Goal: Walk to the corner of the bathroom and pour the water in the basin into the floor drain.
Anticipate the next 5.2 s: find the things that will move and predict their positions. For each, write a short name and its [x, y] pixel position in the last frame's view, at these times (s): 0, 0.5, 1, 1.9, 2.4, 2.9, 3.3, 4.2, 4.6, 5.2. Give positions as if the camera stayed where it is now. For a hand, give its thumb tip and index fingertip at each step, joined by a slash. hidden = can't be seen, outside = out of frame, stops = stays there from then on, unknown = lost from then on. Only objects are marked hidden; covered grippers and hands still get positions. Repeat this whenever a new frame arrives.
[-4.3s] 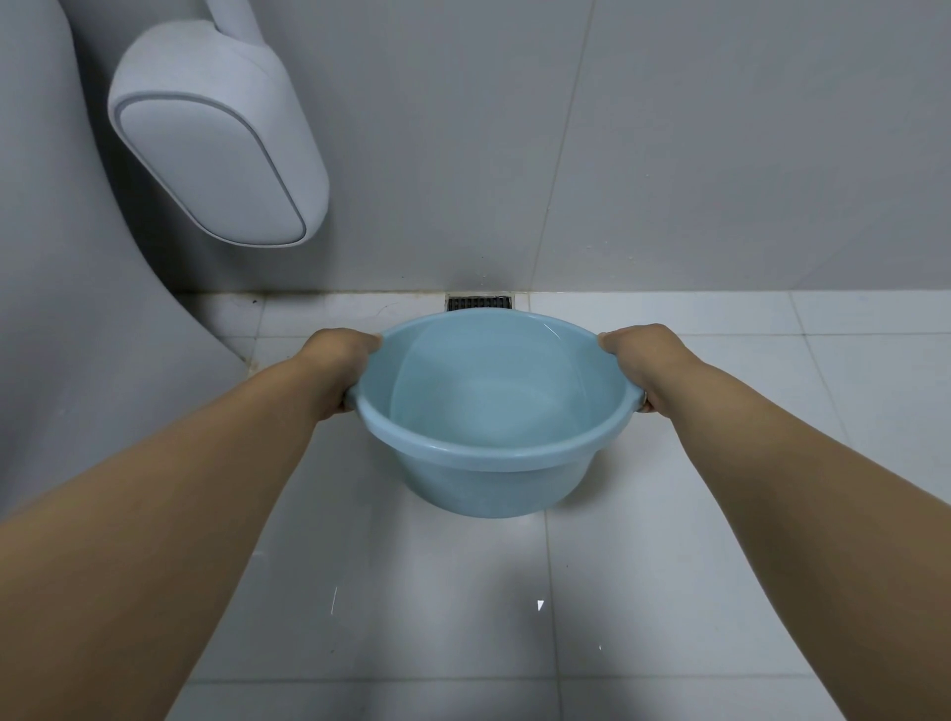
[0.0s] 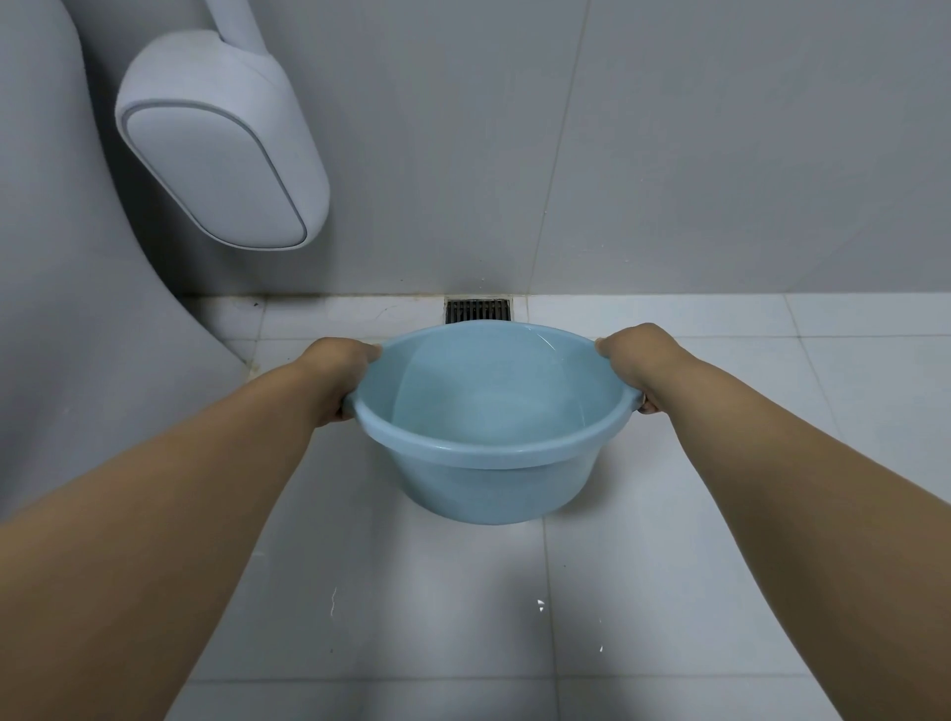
right hand: [604, 347]/[607, 354] [605, 347]/[608, 354] [610, 356]/[606, 364] [615, 363]/[611, 361] [619, 363]/[617, 369] [617, 357]/[627, 360] [619, 362]/[624, 364] [630, 363]/[628, 361] [625, 357]/[630, 358] [624, 355]/[634, 358]

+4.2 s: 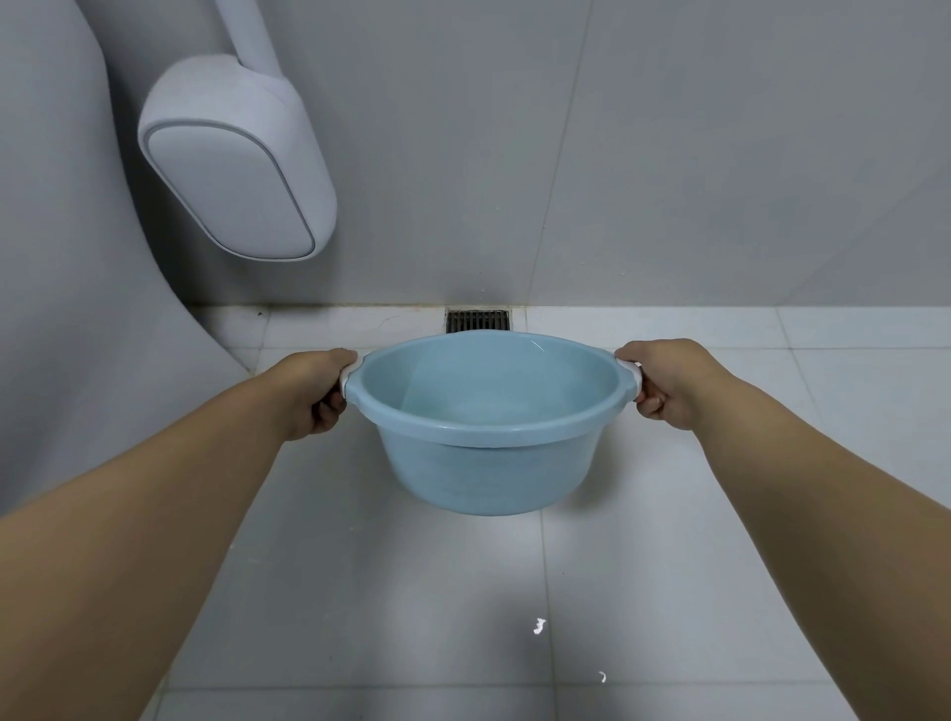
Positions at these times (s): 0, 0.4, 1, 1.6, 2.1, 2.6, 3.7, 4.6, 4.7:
left hand: [350, 358]/[355, 375] [350, 356]/[353, 374] [354, 348]/[354, 369] [353, 347]/[357, 367] [354, 346]/[354, 368] [354, 344]/[357, 365] [358, 345]/[359, 365] [381, 375]/[404, 357] [380, 375]/[403, 356]
right hand: [626, 372]/[624, 370] [622, 366]/[626, 367] [621, 364]/[630, 368] [619, 361]/[630, 364] [619, 356]/[628, 363] [620, 353]/[624, 361] [614, 342]/[611, 356] [623, 352]/[595, 347] [624, 353]/[597, 346]

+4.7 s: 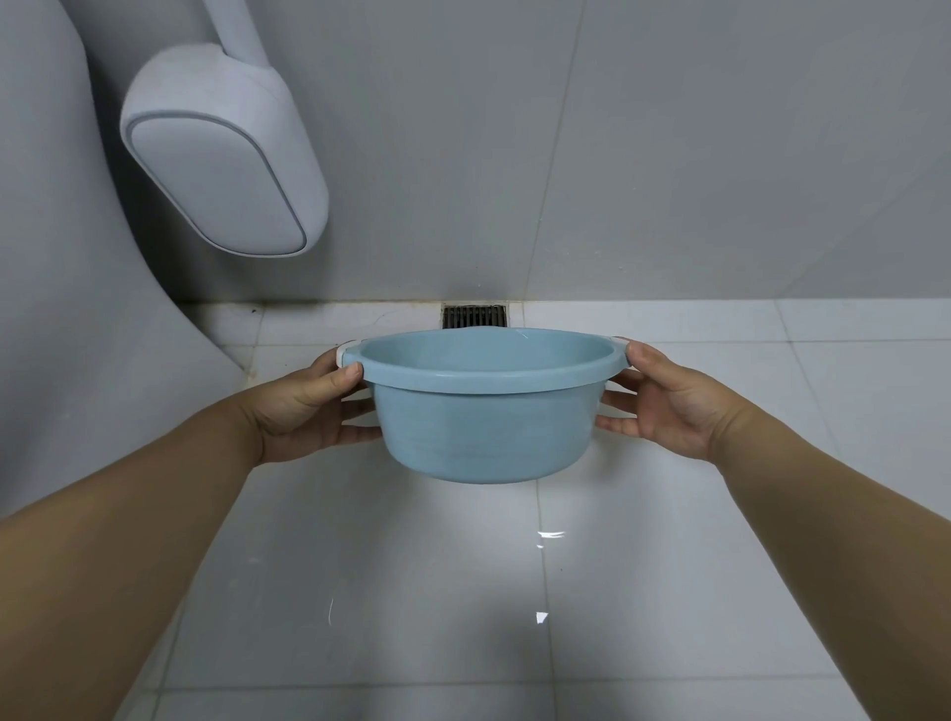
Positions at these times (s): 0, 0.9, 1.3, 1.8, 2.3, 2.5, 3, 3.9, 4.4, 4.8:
light blue plastic basin: [484, 401] [488, 360] [489, 353] [489, 354] [488, 355] [488, 351] [490, 346] [486, 342] stops
left hand: [374, 372]/[398, 353] [368, 310]/[392, 306] [370, 303]/[395, 301] [371, 303]/[394, 302] [372, 306]/[396, 307] [369, 303]/[395, 304] [368, 299]/[396, 301] [361, 297]/[393, 300] [379, 330]/[389, 302] [380, 329]/[387, 298]
right hand: [622, 348]/[594, 341] [629, 293]/[613, 302] [630, 284]/[605, 296] [628, 287]/[600, 303] [625, 288]/[595, 308] [625, 288]/[595, 307] [625, 283]/[596, 305] [614, 299]/[591, 302] [614, 296]/[590, 303] [603, 318]/[586, 311]

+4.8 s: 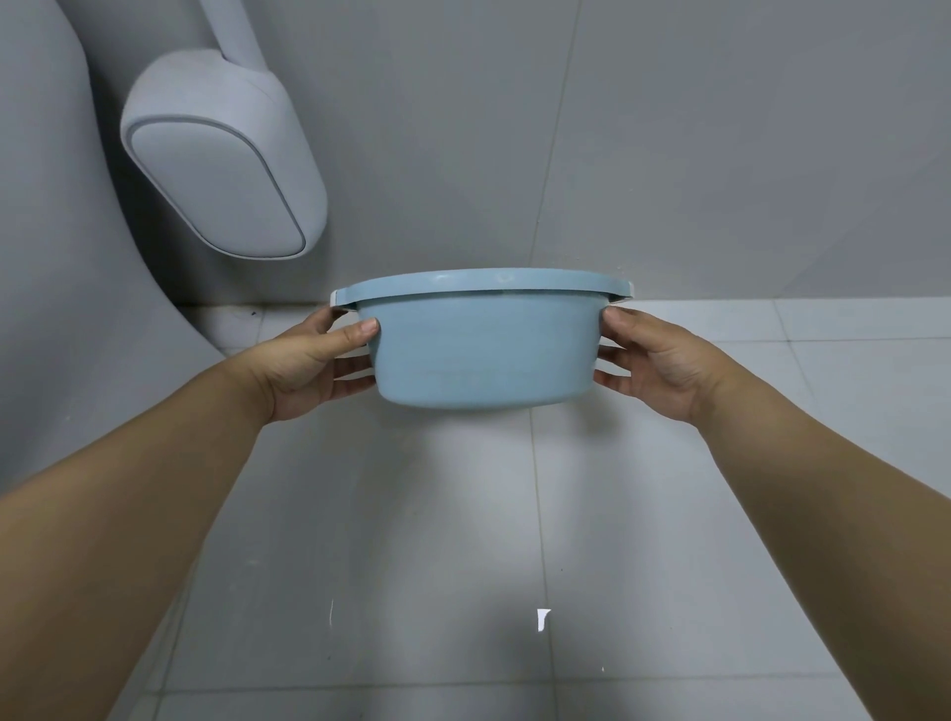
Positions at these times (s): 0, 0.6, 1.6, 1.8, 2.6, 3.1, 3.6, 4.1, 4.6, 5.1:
light blue plastic basin: [484, 337] [485, 336] [483, 324] [484, 319] [484, 303] [483, 290] [481, 281] [480, 282] [481, 273] [477, 259]
left hand: [380, 331]/[387, 300] [380, 334]/[398, 330] [384, 317]/[395, 317] [383, 317]/[398, 317] [384, 305]/[398, 308] [384, 294]/[394, 301] [377, 282]/[390, 292] [380, 286]/[392, 297] [382, 272]/[395, 292] [375, 249]/[388, 280]
right hand: [601, 318]/[584, 311] [594, 315]/[581, 315] [590, 306]/[578, 310] [590, 301]/[578, 308] [593, 286]/[577, 294] [594, 269]/[578, 280] [590, 259]/[576, 275] [590, 259]/[575, 278] [589, 257]/[575, 272] [584, 254]/[572, 260]

